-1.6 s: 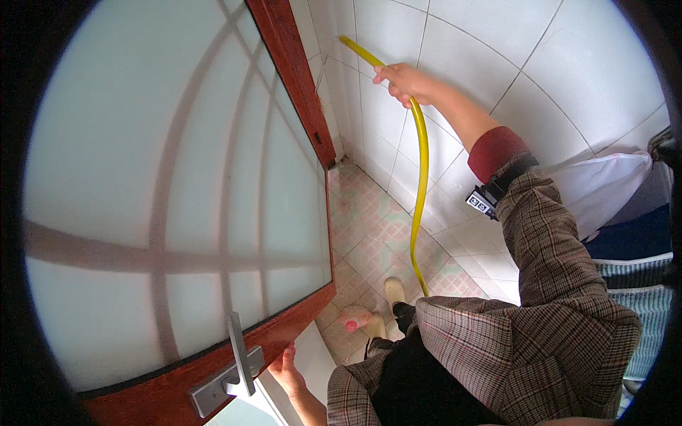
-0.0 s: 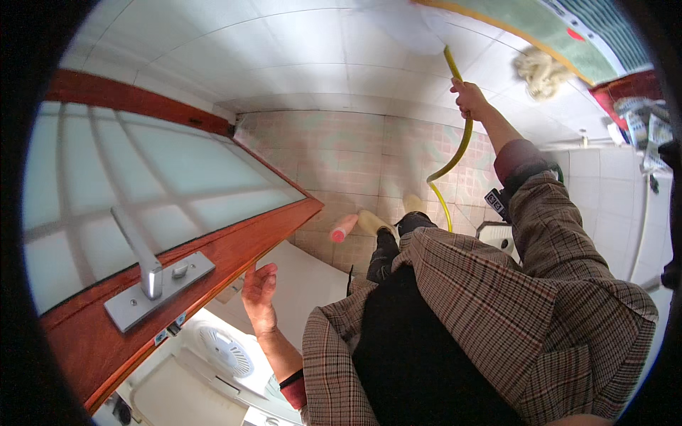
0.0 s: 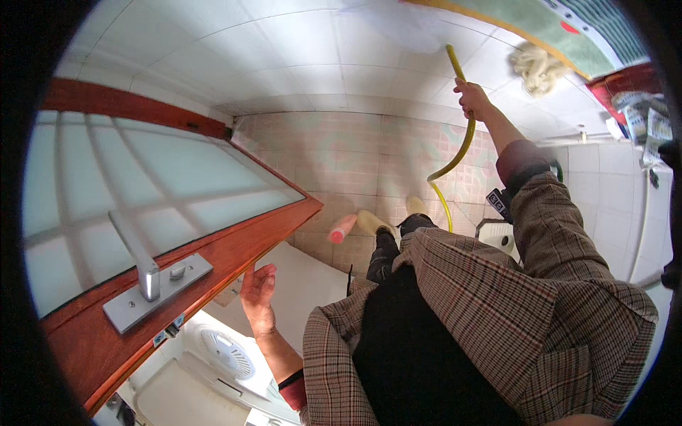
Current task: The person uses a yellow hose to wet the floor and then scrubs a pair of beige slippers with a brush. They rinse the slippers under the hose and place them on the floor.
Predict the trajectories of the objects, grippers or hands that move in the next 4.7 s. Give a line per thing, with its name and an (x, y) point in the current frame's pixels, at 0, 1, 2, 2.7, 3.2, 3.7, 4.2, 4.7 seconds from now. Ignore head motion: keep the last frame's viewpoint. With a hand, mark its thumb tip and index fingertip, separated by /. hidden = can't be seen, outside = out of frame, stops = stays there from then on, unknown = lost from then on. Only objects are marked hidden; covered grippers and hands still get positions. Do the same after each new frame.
yellow hose: (467, 143) (480, 178) (192, 129) (130, 151) (123, 271) (127, 281) (110, 245) (123, 181)
red-framed frosted glass door: (160, 208) (65, 227) stops
left hand: (272, 277)/(255, 258) (262, 268)/(258, 263) (145, 255)/(148, 258) (135, 283)/(132, 291) (146, 312)/(146, 324) (144, 312)/(143, 321) (138, 287)/(132, 290) (110, 254)/(106, 252)
right hand: (455, 76)/(455, 92) (483, 117)/(481, 122) (164, 116)/(179, 117) (129, 150)/(138, 146) (118, 264)/(121, 254) (123, 278)/(128, 269) (107, 244)/(113, 237) (119, 199)/(125, 190)

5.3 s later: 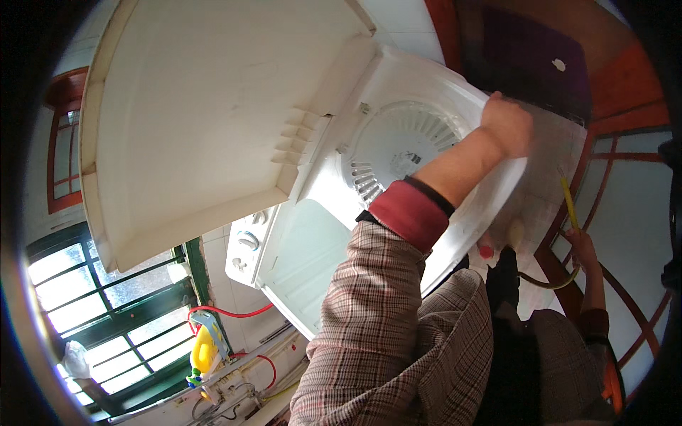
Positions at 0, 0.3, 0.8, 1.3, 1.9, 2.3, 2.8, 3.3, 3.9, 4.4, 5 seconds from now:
yellow hose: (565, 281) (557, 293) (565, 275) (554, 189) (526, 143) (505, 120) (476, 136) (451, 222) (410, 296) (436, 289) (438, 272)
white twin-tub washing machine: (357, 197) (339, 204) (326, 236) (328, 242) (314, 221) stops
left hand: (527, 139)/(511, 133) (508, 155)/(494, 151) (405, 167)/(399, 168) (376, 178)/(376, 179) (374, 196)/(374, 185) (377, 209)/(377, 193) (363, 235)/(362, 217) (299, 306)/(302, 290) (320, 341)/(316, 333) (433, 293)/(427, 288) (436, 279)/(433, 283)
right hand: (571, 229)/(569, 237) (565, 238)/(563, 245) (563, 226)/(562, 234) (527, 143)/(535, 155) (492, 104)/(501, 115) (469, 84)/(479, 94) (452, 86)/(461, 99) (448, 151)/(451, 166) (426, 253)/(427, 262) (435, 251)/(434, 257) (427, 213)/(427, 217)

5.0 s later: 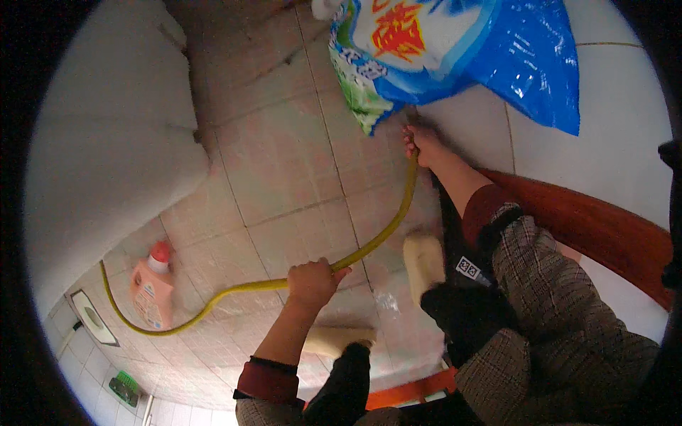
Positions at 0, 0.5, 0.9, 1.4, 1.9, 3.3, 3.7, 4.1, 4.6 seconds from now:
yellow hose: (357, 256) (335, 221) (334, 221) (315, 210) (321, 164) (356, 227) (243, 265) (295, 170) (319, 149)
blue detergent powder bag: (442, 51) (442, 51) (431, 2) (312, 4) (274, 44) (445, 16) (441, 12) (449, 5) (449, 5)
left hand: (349, 270)/(323, 273) (326, 243)/(306, 225) outside (184, 59)/(179, 64) (111, 169)/(139, 146) (415, 84)/(387, 66) (371, 77)/(347, 57) (300, 137)/(262, 113) (318, 139)/(263, 102)
right hand: (407, 125)/(403, 131) (399, 93)/(396, 93) (354, 95)/(351, 100) (367, 92)/(369, 94) (395, 43)/(392, 47) (343, 113)/(342, 119) (331, 91)/(331, 99) (285, 51)/(287, 59) (302, 46)/(298, 39)

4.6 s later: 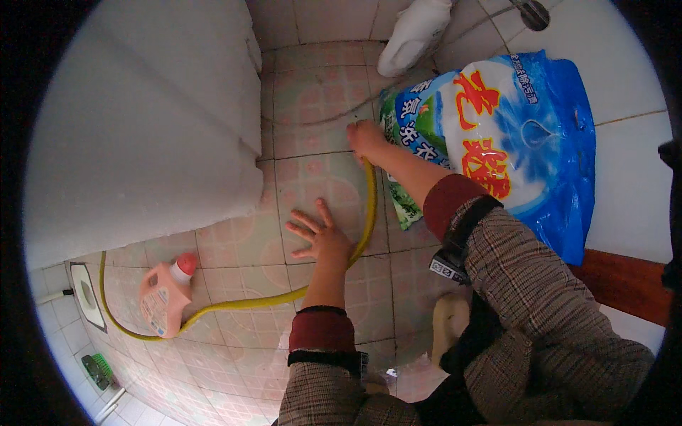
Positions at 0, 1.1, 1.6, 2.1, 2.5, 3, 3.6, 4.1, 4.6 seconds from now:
yellow hose: (359, 249) (333, 287) (331, 295) (340, 187) (344, 171) (343, 193) (334, 196) (334, 199) (379, 118)
white detergent bottle: (413, 36) (413, 36) (413, 36) (413, 36) (413, 36) (413, 36) (413, 36) (392, 23) (326, 14)
left hand: (361, 245)/(317, 202) (329, 254)/(304, 209) (308, 250)/(283, 223) (335, 213)/(332, 209) (343, 201)/(333, 195) (342, 221)/(333, 212) (332, 238)/(323, 224) (331, 242)/(320, 228) (372, 148)/(365, 141)
right hand: (358, 147)/(354, 139) (336, 165)/(339, 164) (337, 174)/(336, 171) (365, 89)/(361, 94) (385, 54)/(379, 56) (377, 40)/(384, 35) (324, 43)/(324, 36) (407, 4)/(413, 4) (334, 60)/(339, 59)

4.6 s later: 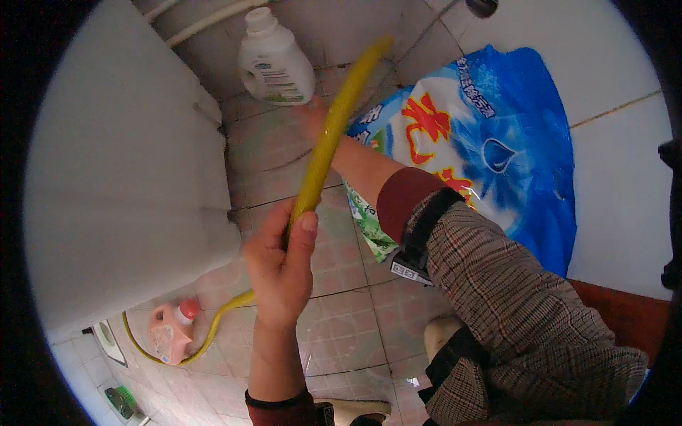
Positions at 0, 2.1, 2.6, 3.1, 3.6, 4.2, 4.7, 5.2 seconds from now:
yellow hose: (312, 186) (297, 249) (287, 241) (276, 225) (299, 254) (290, 216) (269, 197) (240, 208)
white detergent bottle: (275, 62) (275, 62) (282, 64) (282, 168) (418, 387) (602, 350) (562, 378) (562, 378)
left hand: (306, 221)/(305, 210) (301, 267)/(302, 276) (291, 254)/(293, 265) (282, 239)/(286, 248) (298, 272)/(303, 281) (284, 238)/(293, 251) (264, 223)/(277, 242) (243, 238)/(260, 254)
right hand: (294, 104)/(301, 99) (233, 93)/(231, 79) (248, 93)/(243, 86) (310, 171)/(309, 118) (468, 328)/(477, 279) (593, 326)/(595, 324) (538, 355)/(534, 356) (431, 241)/(422, 211)

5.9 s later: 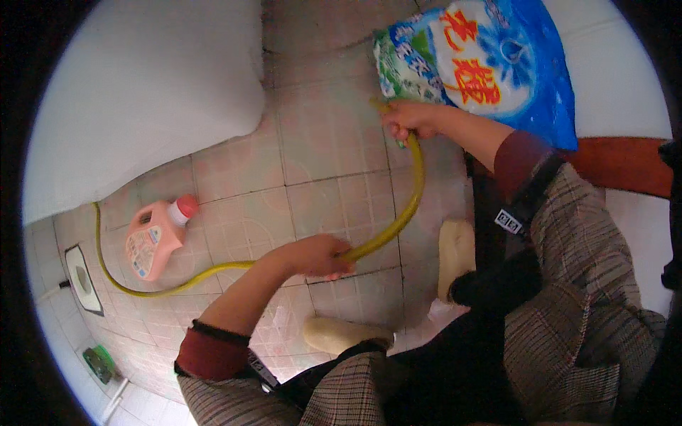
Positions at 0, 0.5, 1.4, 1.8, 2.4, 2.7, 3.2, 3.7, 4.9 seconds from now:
yellow hose: (378, 241) (393, 236) (316, 267) (305, 265) (330, 261) (361, 241) (390, 284) (320, 344) (312, 318)
pink detergent bottle: (157, 236) (157, 236) (157, 236) (157, 236) (157, 236) (157, 236) (157, 236) (157, 236) (175, 225)
left hand: (354, 270)/(345, 268) (364, 253)/(359, 254) (272, 307)/(266, 296) (272, 299)/(265, 290) (315, 291)/(305, 273) (352, 280)/(343, 251) (377, 310)/(367, 298) (220, 233)/(199, 220) (239, 199)/(246, 159)
right hand: (382, 121)/(387, 124) (443, 150)/(449, 151) (332, 126)/(318, 115) (347, 111)/(330, 102) (313, 109)/(312, 112) (340, 91)/(341, 98) (348, 151)/(352, 157) (285, 208)/(292, 213) (290, 166)/(298, 172)

